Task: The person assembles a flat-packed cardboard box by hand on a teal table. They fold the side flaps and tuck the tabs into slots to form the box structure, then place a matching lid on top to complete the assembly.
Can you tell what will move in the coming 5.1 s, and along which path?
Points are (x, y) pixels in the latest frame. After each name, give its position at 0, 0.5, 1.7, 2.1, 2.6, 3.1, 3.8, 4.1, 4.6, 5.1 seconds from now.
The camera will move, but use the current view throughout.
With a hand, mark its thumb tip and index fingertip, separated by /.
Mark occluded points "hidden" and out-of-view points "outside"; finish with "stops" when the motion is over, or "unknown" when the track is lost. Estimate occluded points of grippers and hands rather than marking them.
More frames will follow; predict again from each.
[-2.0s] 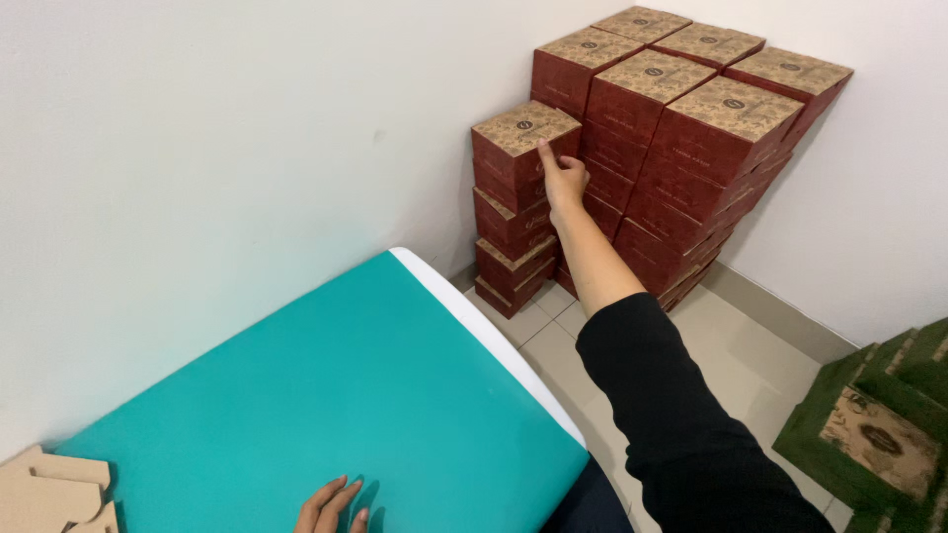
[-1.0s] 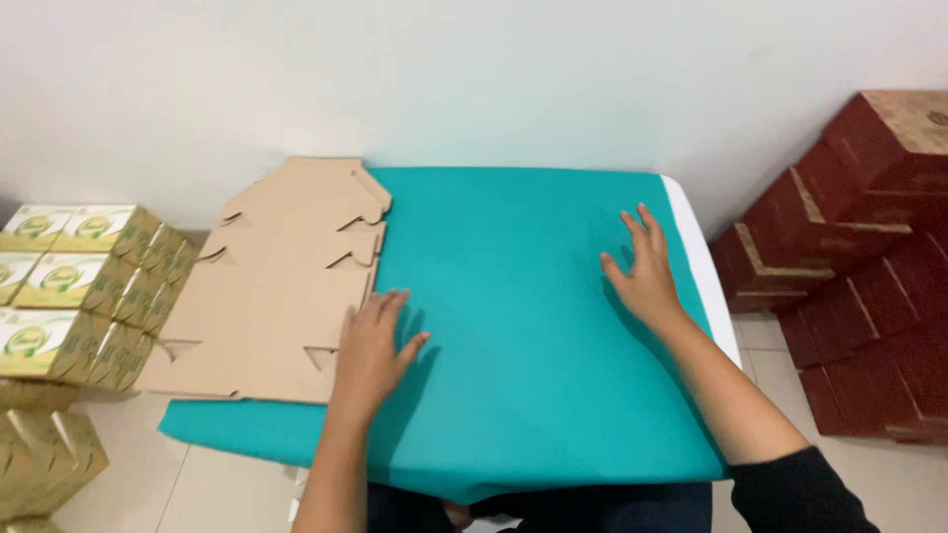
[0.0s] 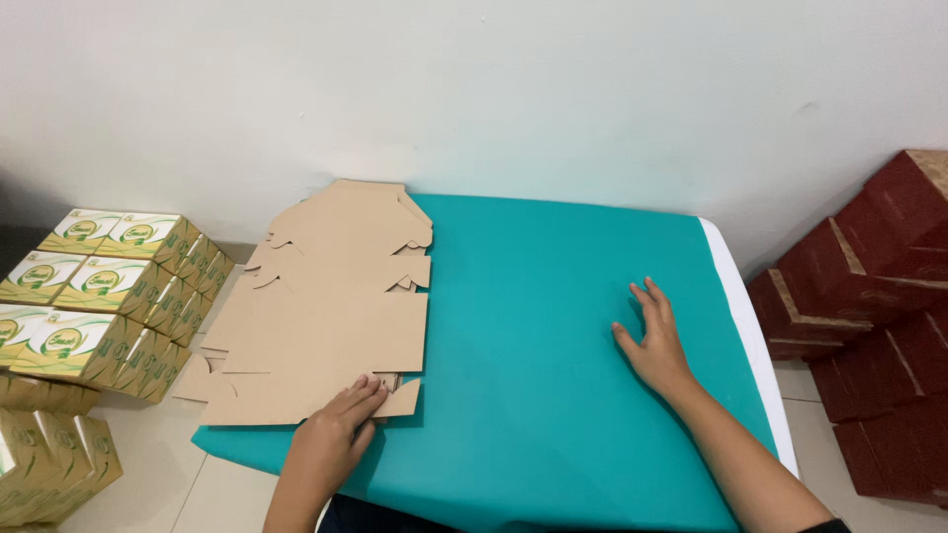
flat cardboard box blank, red printed on one side: (326, 308) (340, 317) (503, 304) (542, 316) (551, 316) (552, 310) (549, 294) stops
left hand: (371, 422)/(386, 386) (375, 415)/(386, 404) (564, 400)/(584, 390) (525, 426)/(531, 387) (484, 410)/(504, 382) (478, 394)/(490, 384) (492, 333)/(496, 317) (545, 413)/(530, 369) (543, 403)/(527, 370) (547, 411)/(526, 366)
right hand: (616, 326)/(631, 287) (617, 326)/(633, 287) (600, 368)/(576, 333) (630, 384)/(606, 361) (658, 403)/(633, 377) (625, 401)/(616, 391) (612, 345)/(624, 336) (609, 346)/(620, 328) (539, 394)/(531, 367) (600, 389)/(598, 362)

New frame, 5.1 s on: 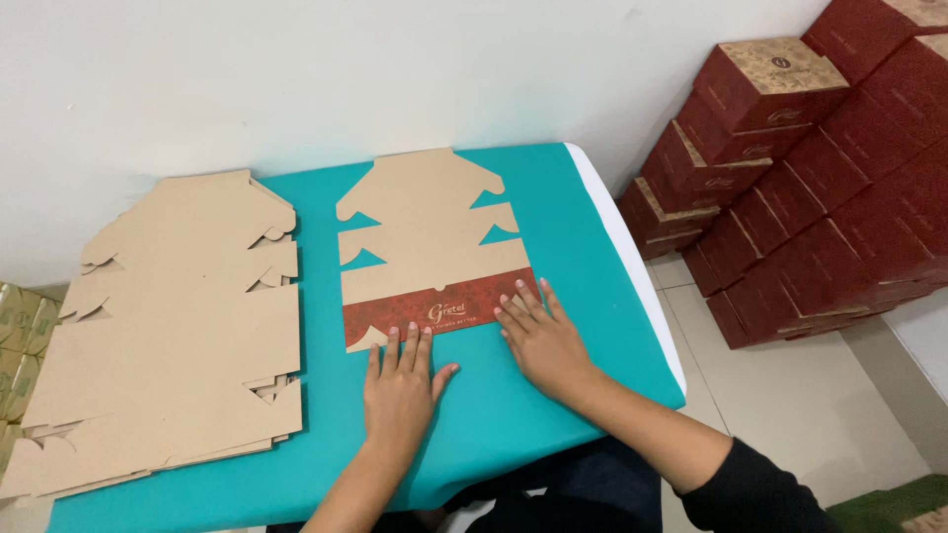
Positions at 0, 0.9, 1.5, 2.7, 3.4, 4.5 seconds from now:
flat cardboard box blank, red printed on one side: (430, 252) (433, 253) (451, 273) (439, 257) stops
left hand: (456, 367)/(426, 329) (407, 359)/(348, 306) (389, 364)/(304, 296) (459, 341)/(437, 292) (460, 350)/(436, 305) (433, 339)/(413, 318)
right hand: (501, 332)/(494, 306) (523, 319)/(549, 258) (542, 284)/(533, 290) (499, 231)/(519, 191) (452, 323)/(439, 302) (517, 308)/(509, 297)

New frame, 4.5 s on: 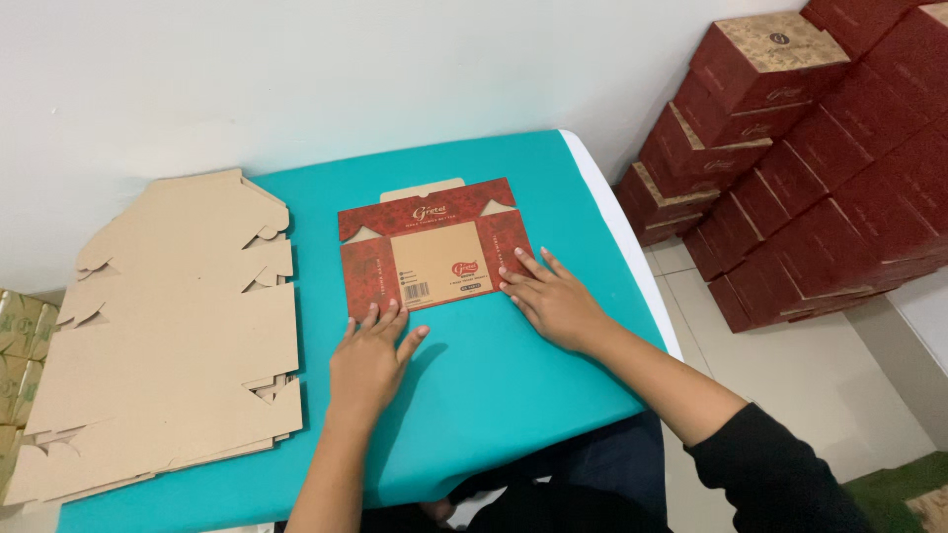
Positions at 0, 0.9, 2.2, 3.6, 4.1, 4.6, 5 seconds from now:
flat cardboard box blank, red printed on one side: (436, 250) (435, 250) (437, 228) (437, 230) (439, 227) (433, 229) (443, 232)
left hand: (427, 332)/(407, 311) (380, 306)/(340, 291) (462, 336)/(439, 280) (439, 338)/(422, 305) (399, 314)/(354, 288) (386, 312)/(342, 277) (356, 284)/(332, 267)
right hand: (511, 299)/(503, 287) (515, 282)/(534, 241) (457, 296)/(447, 266) (518, 307)/(505, 286) (534, 286)/(546, 252) (527, 266)/(533, 242) (540, 248)/(540, 233)

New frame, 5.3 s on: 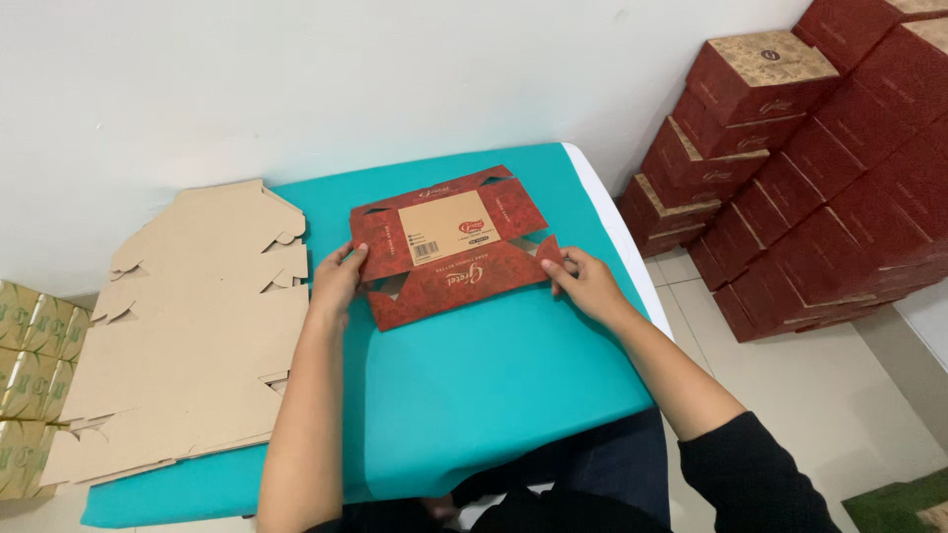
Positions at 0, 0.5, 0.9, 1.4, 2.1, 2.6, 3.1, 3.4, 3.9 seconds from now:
flat cardboard box blank, red printed on one side: (449, 241) (456, 246) (443, 274) (458, 270) (459, 259) (463, 253) (453, 249) (464, 252) (463, 252)
left hand: (369, 244)/(357, 244) (354, 265)/(359, 254) (307, 251)/(300, 224) (388, 336)/(369, 292) (372, 365)/(364, 306) (363, 318)/(361, 311) (360, 284)/(325, 259) (375, 320)/(366, 299) (394, 333)/(378, 301)
right hand: (548, 265)/(547, 261) (607, 230)/(593, 227) (480, 325)/(470, 294) (461, 332)/(467, 295) (454, 329)/(456, 288) (401, 314)/(396, 298) (385, 322)/(375, 299) (380, 321)/(374, 299) (390, 318)/(388, 308)

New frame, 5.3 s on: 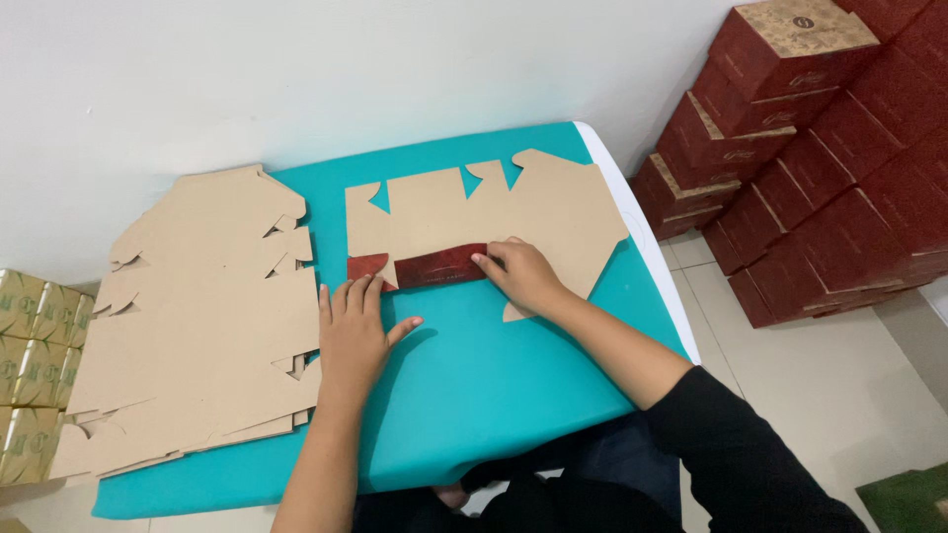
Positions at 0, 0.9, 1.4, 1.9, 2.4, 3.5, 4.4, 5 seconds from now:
flat cardboard box blank, red printed on one side: (474, 225) (469, 233) (470, 230) (459, 230) (457, 231) (451, 223) stops
left hand: (422, 320)/(378, 279) (445, 331)/(416, 282) (448, 331)/(416, 281) (476, 319)/(452, 270) (485, 333)/(462, 261) (500, 323)/(474, 264) (489, 317)/(470, 266) (514, 309)/(509, 267)
right hand: (477, 258)/(485, 269) (436, 295)/(426, 281) (486, 286)/(481, 273) (478, 280)/(463, 267) (519, 314)/(514, 285) (499, 239)/(493, 230) (562, 261)/(536, 239) (554, 307)/(550, 272)

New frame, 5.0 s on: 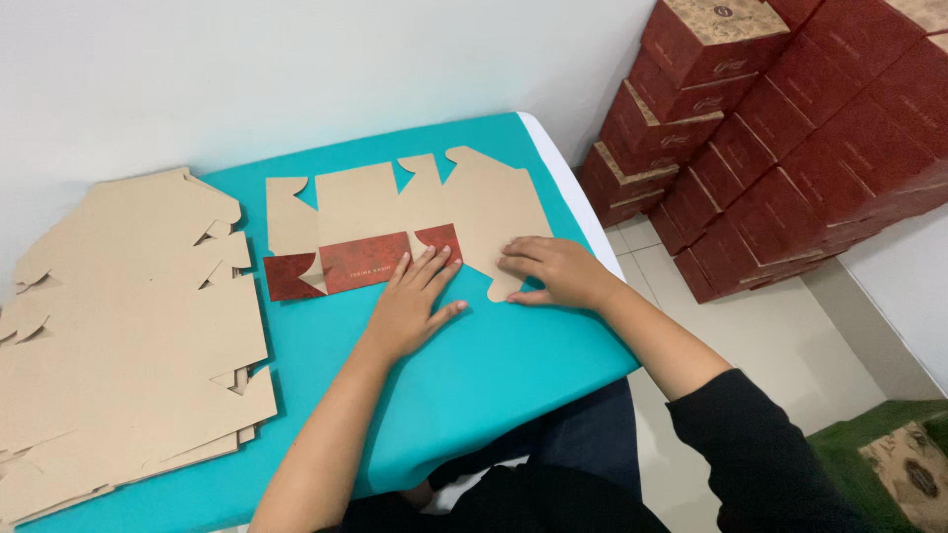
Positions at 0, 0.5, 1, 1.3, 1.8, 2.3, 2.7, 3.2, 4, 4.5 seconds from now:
flat cardboard box blank, red printed on one side: (403, 222) (400, 223) (397, 224) (397, 223) (399, 221) (398, 221) (404, 230) (413, 257) (413, 248) (413, 246)
left hand: (468, 305)/(461, 263) (471, 308)/(467, 267) (487, 296)/(474, 252) (487, 290)/(471, 254) (491, 298)/(471, 253) (490, 300)/(471, 253) (461, 300)/(425, 285) (411, 344)/(400, 321) (386, 337)/(370, 319) (395, 392)/(383, 315)
right hand: (508, 300)/(502, 265) (503, 247)/(513, 246) (484, 204)/(505, 208) (479, 224)/(486, 216) (492, 263)/(482, 247) (526, 253)/(517, 239) (488, 338)/(483, 331) (469, 349)/(463, 316) (459, 344)/(451, 335) (460, 360)/(449, 338)

